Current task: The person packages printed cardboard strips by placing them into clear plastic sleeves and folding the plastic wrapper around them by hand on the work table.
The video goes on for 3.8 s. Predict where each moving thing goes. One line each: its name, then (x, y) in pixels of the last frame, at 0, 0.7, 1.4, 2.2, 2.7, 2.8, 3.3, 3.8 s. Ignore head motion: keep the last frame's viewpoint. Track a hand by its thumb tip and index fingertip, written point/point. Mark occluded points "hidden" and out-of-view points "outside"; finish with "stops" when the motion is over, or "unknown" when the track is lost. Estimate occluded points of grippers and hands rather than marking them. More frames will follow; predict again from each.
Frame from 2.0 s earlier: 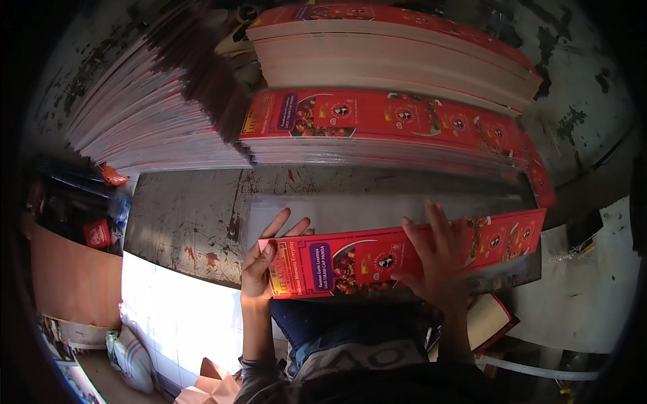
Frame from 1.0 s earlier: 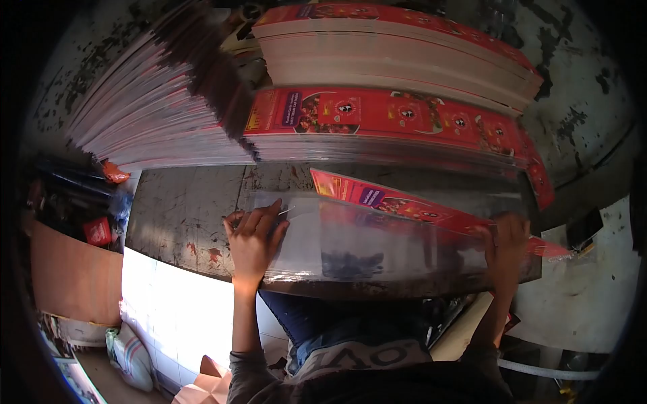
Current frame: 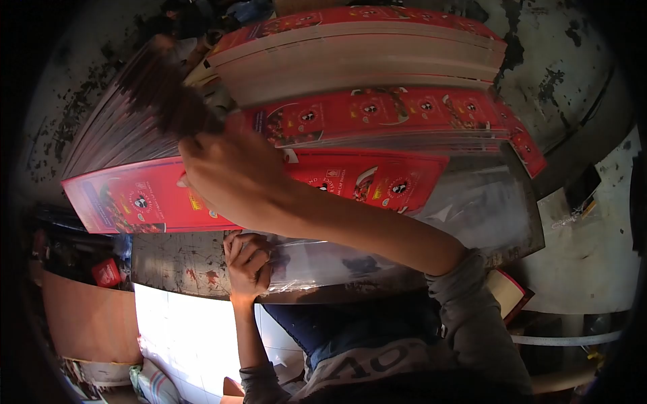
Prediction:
red printed cardboard strip: (273, 187) (367, 193) (363, 195) (365, 192) (366, 190) (367, 193) (370, 211) (373, 221)
clear plastic sleeve: (389, 257) (372, 241) (365, 244) (365, 242) (365, 240) (364, 240) (366, 241) (371, 235)
left hand: (268, 265)/(267, 260) (251, 235)/(243, 227) (236, 230)/(230, 219) (239, 230)/(231, 221) (240, 229)/(237, 225) (240, 229)/(237, 225) (239, 228)/(239, 224) (243, 229)/(230, 220)
right hand: (202, 182)/(205, 162) (377, 180)/(389, 173) (376, 180)/(392, 168) (379, 174)/(391, 161) (383, 176)/(401, 165) (383, 177)/(401, 167) (380, 193)/(393, 182) (419, 212)/(407, 168)

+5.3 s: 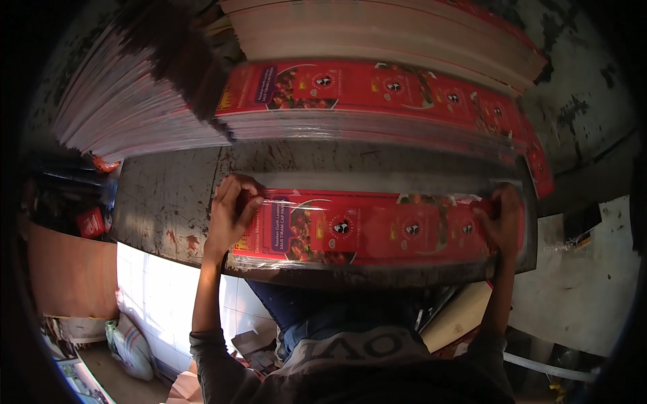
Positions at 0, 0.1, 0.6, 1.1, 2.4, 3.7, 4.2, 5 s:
red printed cardboard strip: (378, 228) (378, 228) (382, 240) (378, 291) (382, 299) (377, 81) (357, 72) (357, 72)
clear plastic sleeve: (378, 230) (378, 230) (381, 237) (377, 286) (381, 295) (377, 93) (371, 83) (371, 83)
left hand: (261, 201)/(253, 193) (258, 199)/(252, 193) (250, 203)/(242, 202) (226, 303)/(176, 280) (273, 236)/(286, 205) (288, 151)/(277, 106) (280, 155)/(274, 113) (280, 154)/(274, 113)
right hand: (472, 211)/(495, 199) (473, 210)/(495, 201) (483, 210)/(506, 208) (504, 278)/(522, 267) (492, 311)/(500, 306) (399, 127)/(416, 83) (411, 11)/outside (414, 6)/outside

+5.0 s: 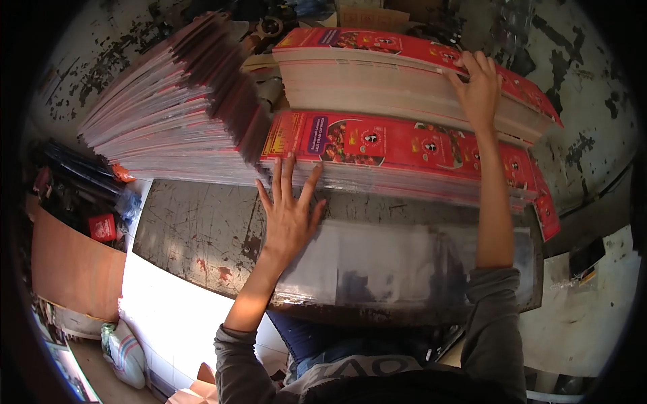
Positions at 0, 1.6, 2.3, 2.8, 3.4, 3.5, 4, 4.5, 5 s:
red printed cardboard strip: (420, 48) (433, 173) (425, 287) (432, 213) (303, 182) (295, 181) (340, 231) (421, 231) (422, 232)
clear plastic sleeve: (404, 265) (404, 265) (404, 265) (396, 281) (402, 281) (401, 280) (394, 288) (398, 283) (400, 280)
left hand: (317, 202)/(317, 165) (261, 208)/(261, 177) (274, 254)/(277, 226) (307, 252)/(302, 232) (291, 256)/(293, 249) (292, 257)/(296, 250) (287, 253)/(284, 245) (279, 235)/(282, 223) (278, 233)/(272, 220)
right hand: (444, 71)/(459, 62) (470, 196)/(459, 183) (444, 285)/(471, 261) (461, 212)/(486, 205) (323, 180)/(365, 166) (313, 176)/(355, 161) (358, 227)/(387, 216) (444, 224)/(461, 220) (440, 224)/(459, 219)

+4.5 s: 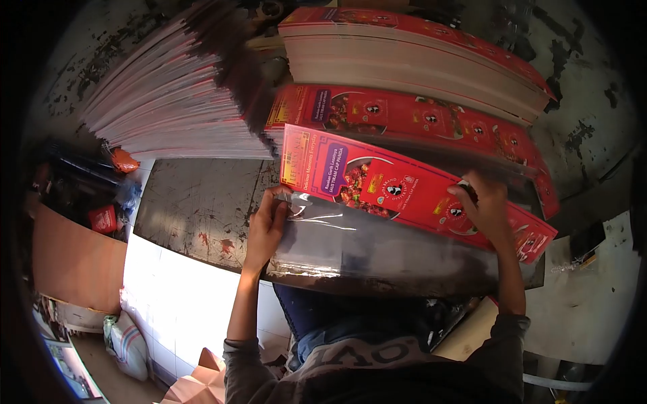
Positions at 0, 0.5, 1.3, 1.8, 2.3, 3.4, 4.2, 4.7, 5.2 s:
red printed cardboard strip: (425, 197) (426, 199) (428, 200) (427, 202) (426, 203) (424, 206) stops
left hand: (283, 205)/(286, 192) (282, 203)/(275, 190) (282, 202)/(281, 204) (283, 202)/(281, 204) (282, 203)/(280, 204) (277, 202)/(281, 196) (282, 200)/(290, 198) stops
right hand: (448, 190)/(464, 187) (443, 191)/(462, 187) (444, 191)/(465, 186) (443, 195)/(464, 188) (443, 194)/(463, 188) (439, 193)/(455, 187) (405, 183)/(403, 163) (403, 190)/(403, 166) (399, 201)/(402, 165)

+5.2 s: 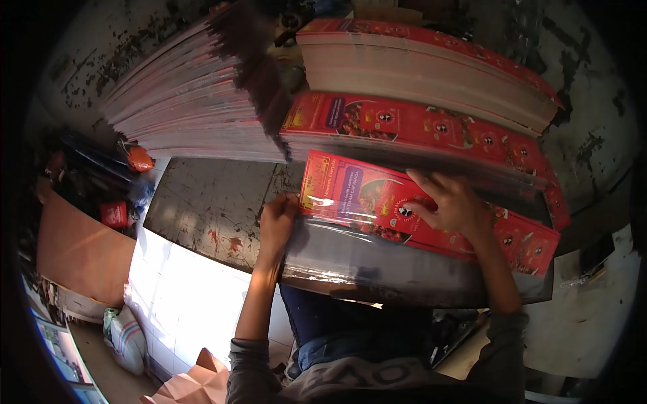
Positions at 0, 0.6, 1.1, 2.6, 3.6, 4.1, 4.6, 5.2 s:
red printed cardboard strip: (437, 214) (432, 217) (427, 210) (427, 226) (423, 220) (422, 233) (421, 243) (421, 244)
clear plastic sleeve: (412, 258) (406, 257) (406, 255) (421, 251) stops
left hand: (295, 200)/(301, 201) (294, 209)/(299, 194) (296, 197)/(299, 198) (342, 212)/(334, 183) (331, 203)/(330, 182) (331, 203)/(328, 185) (334, 207)/(325, 194) (331, 201)/(323, 195)
right hand: (408, 207)/(411, 171) (397, 187)/(409, 175) (351, 176)/(356, 152) (509, 239)/(521, 216) (504, 228)/(519, 209) (504, 228)/(520, 215) (504, 230)/(520, 227) (506, 228)/(523, 229)

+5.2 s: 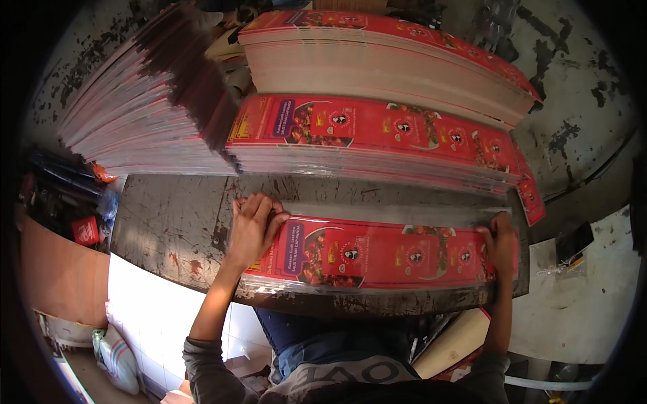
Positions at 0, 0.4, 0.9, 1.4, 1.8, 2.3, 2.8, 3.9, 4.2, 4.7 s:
red printed cardboard strip: (384, 255) (385, 256) (384, 257) (385, 257) (390, 273) (382, 302) (384, 332) (374, 127) stops
clear plastic sleeve: (384, 257) (385, 258) (384, 259) (385, 259) (390, 274) (382, 300) (384, 330) (373, 129) stops
left hand: (285, 216)/(276, 211) (285, 213)/(275, 211) (275, 221)/(263, 216) (273, 216)/(264, 213) (246, 248)/(224, 216) (253, 327)/(270, 310) (266, 346)/(283, 324) (288, 154)/(278, 123) (292, 152)/(279, 122) (294, 153)/(278, 124)
right hand: (477, 228)/(496, 229) (479, 228)/(496, 228) (489, 232)/(502, 228) (492, 229)/(504, 231) (515, 254)/(531, 252) (522, 293)/(535, 274) (532, 306)/(540, 293) (509, 149)/(511, 147) (483, 112)/(495, 96) (449, 66)/(446, 44)

